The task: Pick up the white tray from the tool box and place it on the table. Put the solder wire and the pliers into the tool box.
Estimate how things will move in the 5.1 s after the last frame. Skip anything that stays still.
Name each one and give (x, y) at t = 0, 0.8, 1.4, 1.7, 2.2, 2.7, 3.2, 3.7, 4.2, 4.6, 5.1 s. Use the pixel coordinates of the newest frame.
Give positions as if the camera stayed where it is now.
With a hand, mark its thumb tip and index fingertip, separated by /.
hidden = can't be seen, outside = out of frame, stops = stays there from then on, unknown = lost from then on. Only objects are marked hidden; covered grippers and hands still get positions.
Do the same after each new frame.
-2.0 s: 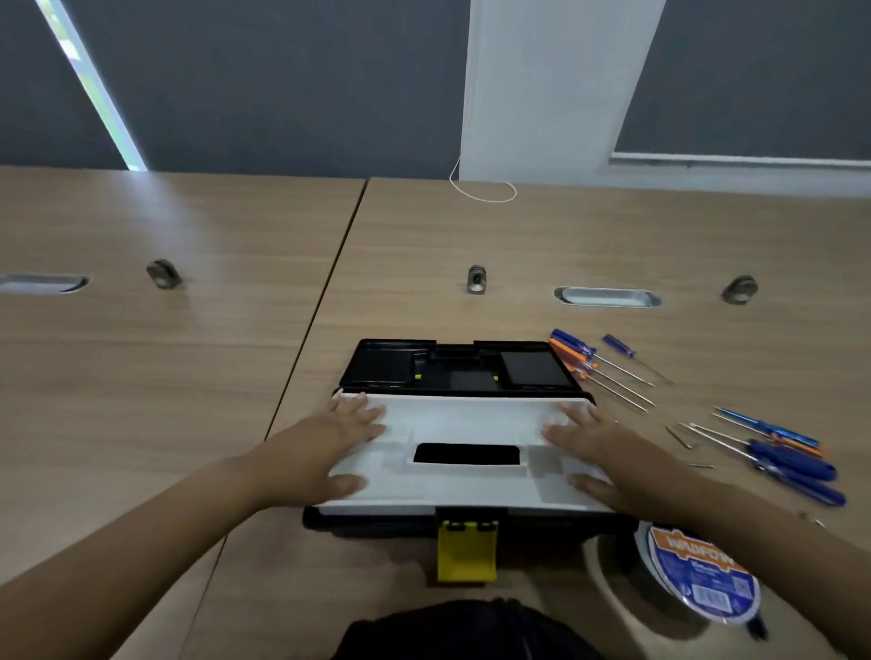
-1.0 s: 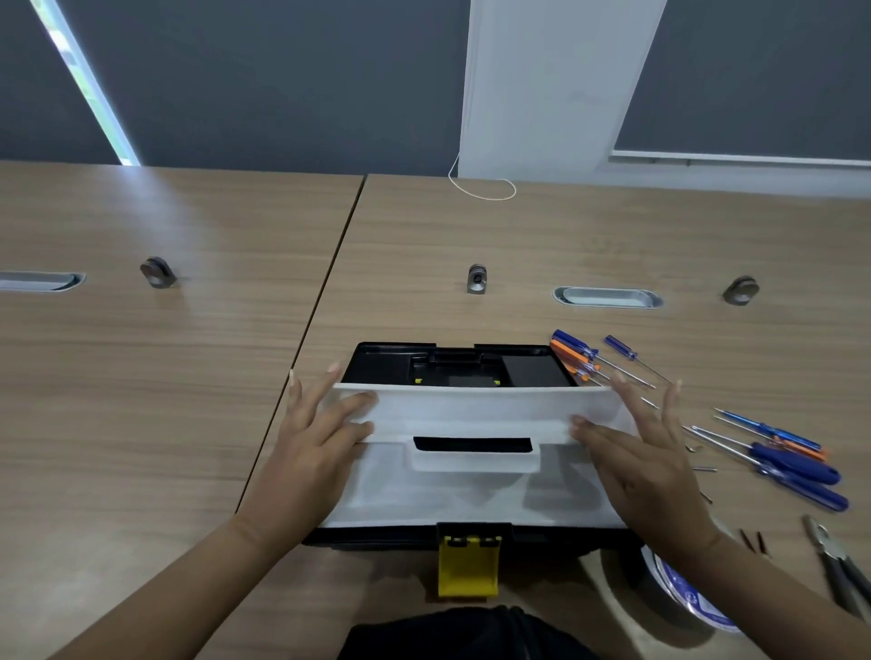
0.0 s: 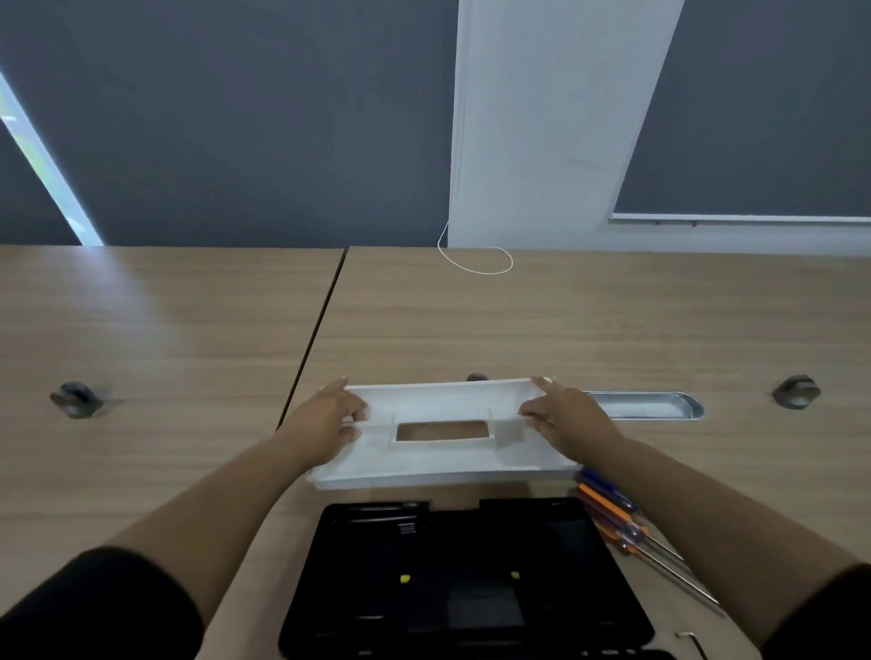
white plastic tray: (442, 433) (434, 451) stops
left hand: (355, 431)/(360, 426) (364, 451)/(367, 411) (707, 641)/(723, 581) outside outside outside outside outside outside outside outside
right hand: (533, 410)/(518, 409) (534, 446)/(521, 414) outside outside outside outside outside outside outside outside outside

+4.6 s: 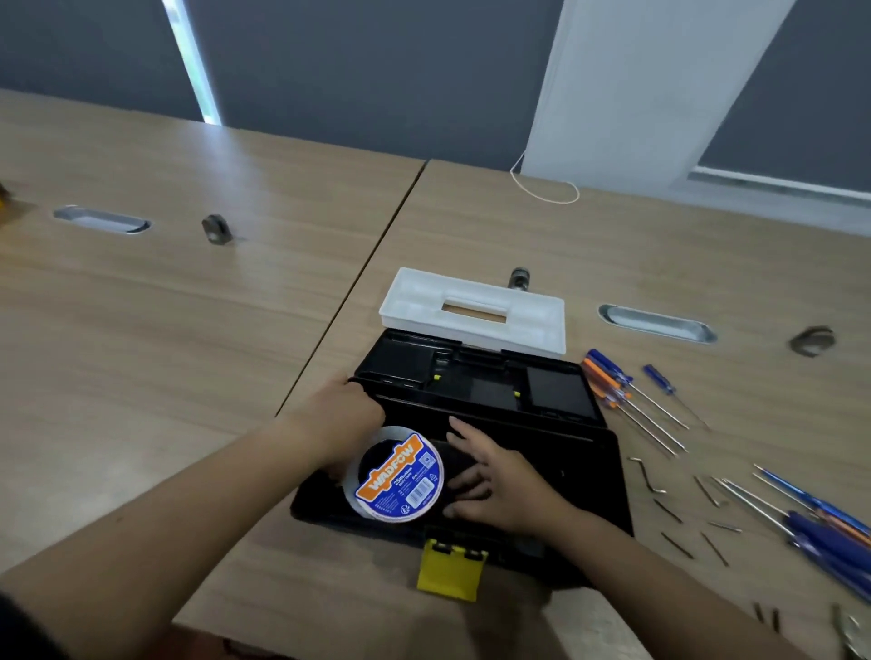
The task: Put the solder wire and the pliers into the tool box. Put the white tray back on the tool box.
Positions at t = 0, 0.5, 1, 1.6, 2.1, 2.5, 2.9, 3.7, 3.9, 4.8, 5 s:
white plastic tray: (474, 313) (474, 313) (474, 313) (474, 313) (474, 313) (474, 313) (474, 313) (474, 313) (471, 312) (484, 294) (484, 327)
grey roll with Wadfow label: (395, 475) (404, 460) stops
blue-handled needle-nose pliers: outside outside (726, 641) (744, 550) (482, 458) (484, 485) (478, 494) (477, 507) stops
black-handled combination pliers: outside outside outside (867, 582) (567, 470) (532, 485) (522, 485) (522, 502) stops
left hand: (347, 467)/(364, 431) (693, 573)/(700, 556) outside (750, 579)/(748, 574) (461, 476)/(451, 474) (461, 495)/(455, 491) (454, 491)/(448, 493) (433, 318)/(422, 319) (394, 293)/(380, 280) (379, 264)/(397, 244) (351, 296)/(362, 272)
right hand: (451, 515)/(450, 419) outside outside outside (600, 490)/(609, 485) (568, 508)/(567, 489) (563, 513)/(556, 490) (568, 366)/(564, 367) (550, 321)/(554, 319) (572, 283)/(566, 294) (590, 318)/(577, 330)

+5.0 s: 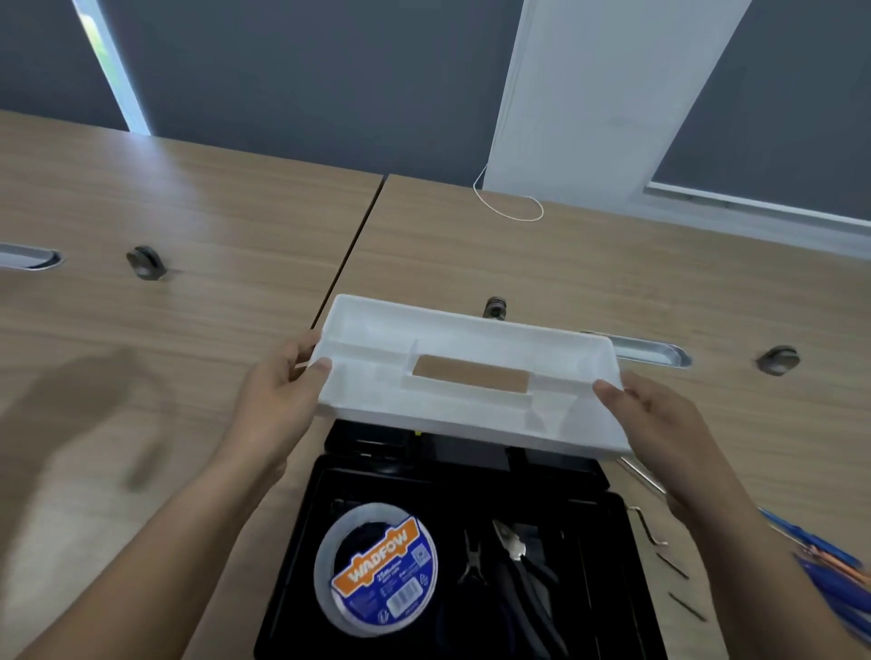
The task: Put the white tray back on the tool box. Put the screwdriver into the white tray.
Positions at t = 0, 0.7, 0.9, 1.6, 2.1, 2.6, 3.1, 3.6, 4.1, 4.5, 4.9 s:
white plastic tray: (471, 374) (470, 546) (467, 538) (451, 538) (433, 541) stops
orange-handled screwdriver: (614, 435) (614, 435) (614, 435) (614, 435) (614, 435) (619, 437) (608, 439) (591, 404) (403, 493) (406, 502) (408, 501)
large translucent blue screwdriver: (808, 591) (808, 591) (808, 591) (808, 591) (808, 591) (801, 586) (792, 589) (689, 563) (516, 590) (496, 601) (500, 614)
left hand: (322, 361)/(334, 331) (286, 583)/(308, 526) (292, 565)/(316, 519) (306, 590)/(312, 494) (405, 526)/(408, 434) (598, 422)/(607, 421) (586, 418)/(585, 417) (562, 395)/(565, 390) (357, 509)/(367, 491) (408, 500)/(396, 495) (604, 429)/(609, 421)
right hand: (601, 382)/(585, 393) (618, 593)/(635, 548) (612, 584)/(633, 535) (582, 599)/(632, 524) (651, 607)/(668, 529) (830, 638)/(828, 610) (825, 621)/(821, 599) (768, 595)/(762, 561) (588, 616)/(541, 595) (609, 611)/(579, 578) (826, 585)/(822, 565)

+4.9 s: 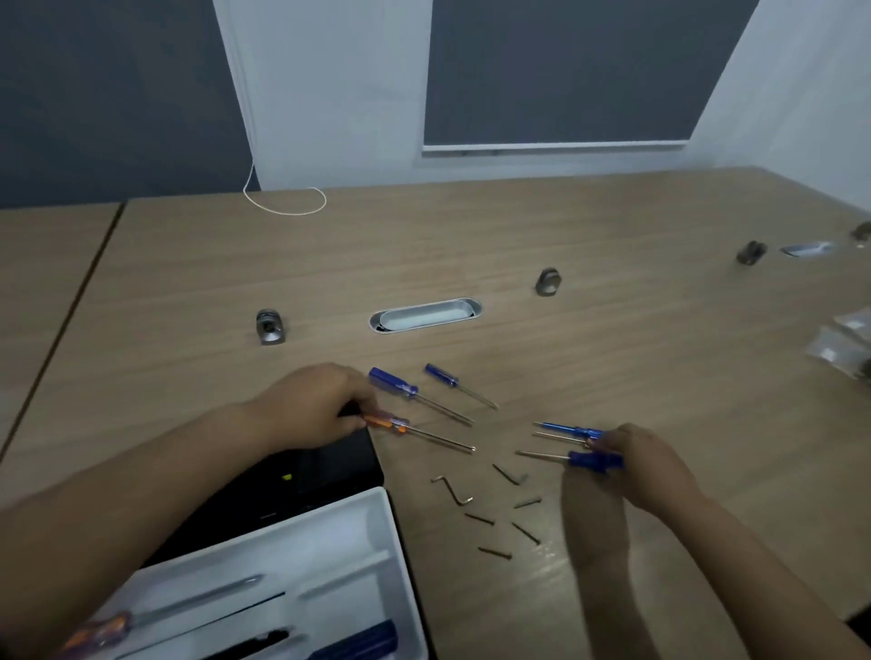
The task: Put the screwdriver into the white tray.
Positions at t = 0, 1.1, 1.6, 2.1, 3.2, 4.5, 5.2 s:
orange-handled screwdriver: (406, 427) (152, 567) (146, 596) hidden (137, 600) stops
medium translucent blue screwdriver: (412, 392) (412, 392) (412, 392) (412, 394) (203, 550) hidden (239, 589)
small blue screwdriver: (453, 381) (453, 381) (453, 381) (453, 381) (453, 381) (454, 383) (209, 531)
screwdriver with solid blue handle: (587, 460) (339, 638) (314, 652) (339, 632) stops
small orange screwdriver: (588, 442) (588, 442) (588, 442) (598, 444) outside hidden outside
slim blue tester screwdriver: (574, 430) (574, 430) (574, 430) (574, 430) (574, 430) (586, 440) (327, 652)
left hand: (365, 424)/(374, 411) (89, 620)/(108, 588) (103, 657)/(106, 611) (371, 389)/(390, 380) (110, 612)/(126, 576) (445, 379)/(449, 378) (190, 549)/(221, 515)
right hand: (596, 474)/(593, 456) (375, 646)/(335, 614) outside/(318, 621) (598, 455)/(596, 450) outside (602, 457)/(595, 450) (376, 644)/(340, 628)

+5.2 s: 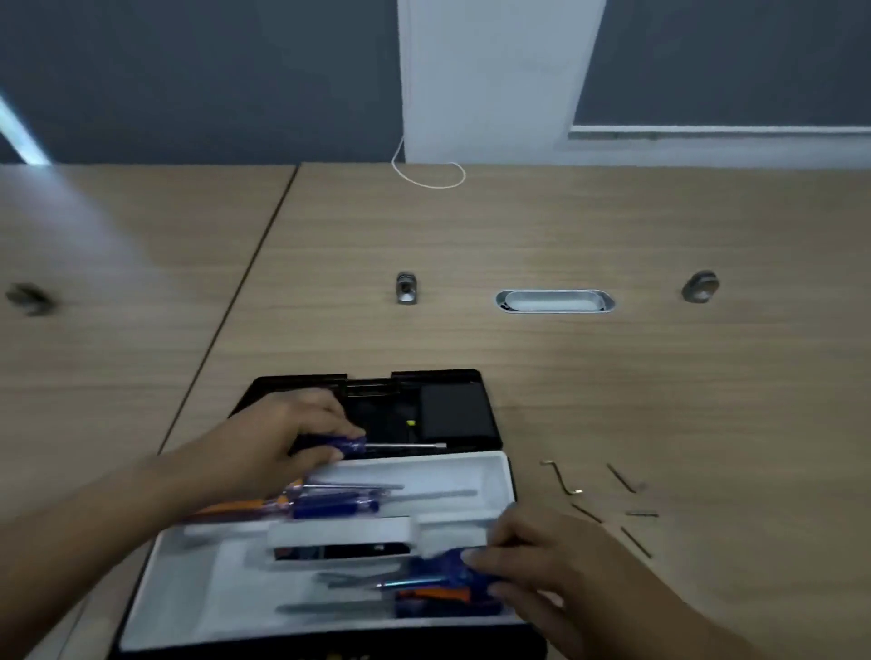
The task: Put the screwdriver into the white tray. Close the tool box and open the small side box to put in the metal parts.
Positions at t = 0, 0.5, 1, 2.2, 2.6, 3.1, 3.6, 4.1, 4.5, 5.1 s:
black toolbox with yellow handle and latch: (340, 524) (340, 524) (340, 524) (356, 547) (369, 545) (371, 539) (372, 530) (355, 531) stops
small blue screwdriver: (361, 446) (245, 515) (232, 525) hidden hidden hidden hidden hidden hidden hidden
slim blue tester screwdriver: (449, 577) (311, 619) (305, 618) hidden hidden hidden hidden hidden hidden hidden
clear hinged compartment lid: hidden hidden hidden (355, 624) (355, 624) (413, 611) (448, 569) (375, 540) (396, 503) (396, 503)
left hand: (345, 457)/(366, 437) (233, 524)/(257, 502) (229, 520)/(222, 513) outside/(179, 464) outside/(250, 538) outside/(315, 598) outside/(324, 611) (235, 599)/(283, 577) (436, 391)/(448, 390) (557, 472)/(557, 466)
right hand: (494, 585)/(462, 561) (339, 634)/(326, 630) (498, 440)/(485, 434) (622, 476)/(554, 460) (513, 617)/(514, 515) (486, 646)/(516, 513) (474, 647)/(497, 519) outside/(355, 529) (618, 480)/(613, 479) (624, 487)/(626, 486)

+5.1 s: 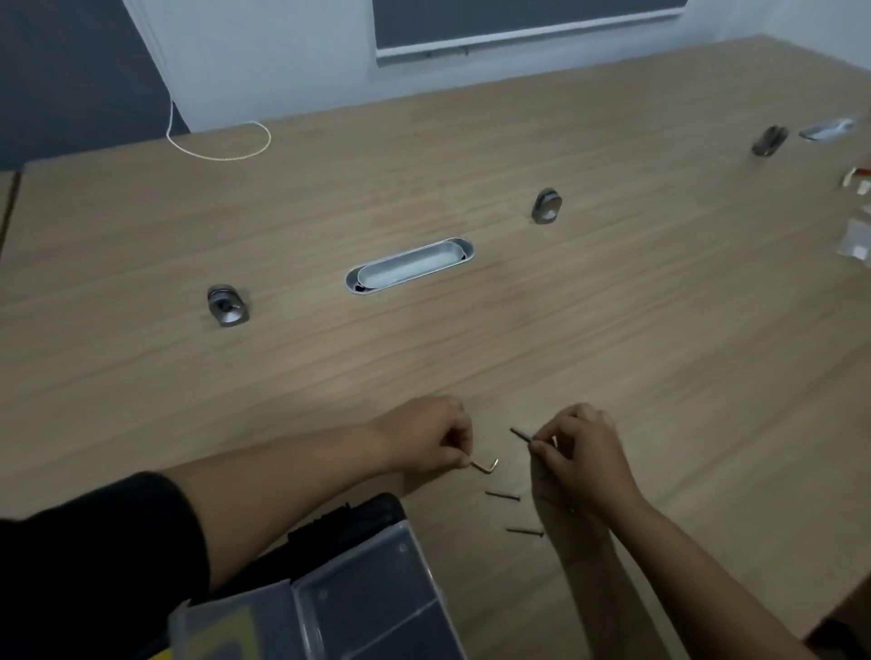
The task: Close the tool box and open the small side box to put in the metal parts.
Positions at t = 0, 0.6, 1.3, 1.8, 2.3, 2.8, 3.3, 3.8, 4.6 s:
Z-shaped metal key: (479, 464) (373, 598) (349, 609) (349, 609) (349, 609) (349, 609) (349, 609) (349, 609) hidden
L-shaped hex key: (525, 437) (397, 539) (373, 568) (373, 568) (373, 568) (373, 568) (373, 568) (373, 568) hidden
metal nail: (504, 494) hidden hidden (504, 496) (452, 594) outside outside outside hidden
metal nail: hidden hidden hidden (550, 468) (505, 513) outside outside outside hidden
clear hinged compartment lid: (234, 626) (234, 626) (234, 626) (234, 626) (234, 626) (234, 626) (234, 626) (234, 626) outside
left hand: (466, 462)/(464, 454) (359, 590)/(357, 572) (393, 535)/(389, 516) (494, 499)/(498, 481) (431, 580)/(432, 566) (430, 633)/(426, 612) (513, 543)/(514, 520) (522, 531)/(514, 517) outside
right hand: (533, 448)/(535, 448) (409, 559)/(417, 554) (452, 513)/(453, 511) (558, 475)/(553, 462) (518, 530)/(520, 526) (496, 598)/(484, 584) (562, 513)/(566, 505) (562, 512)/(564, 513) outside

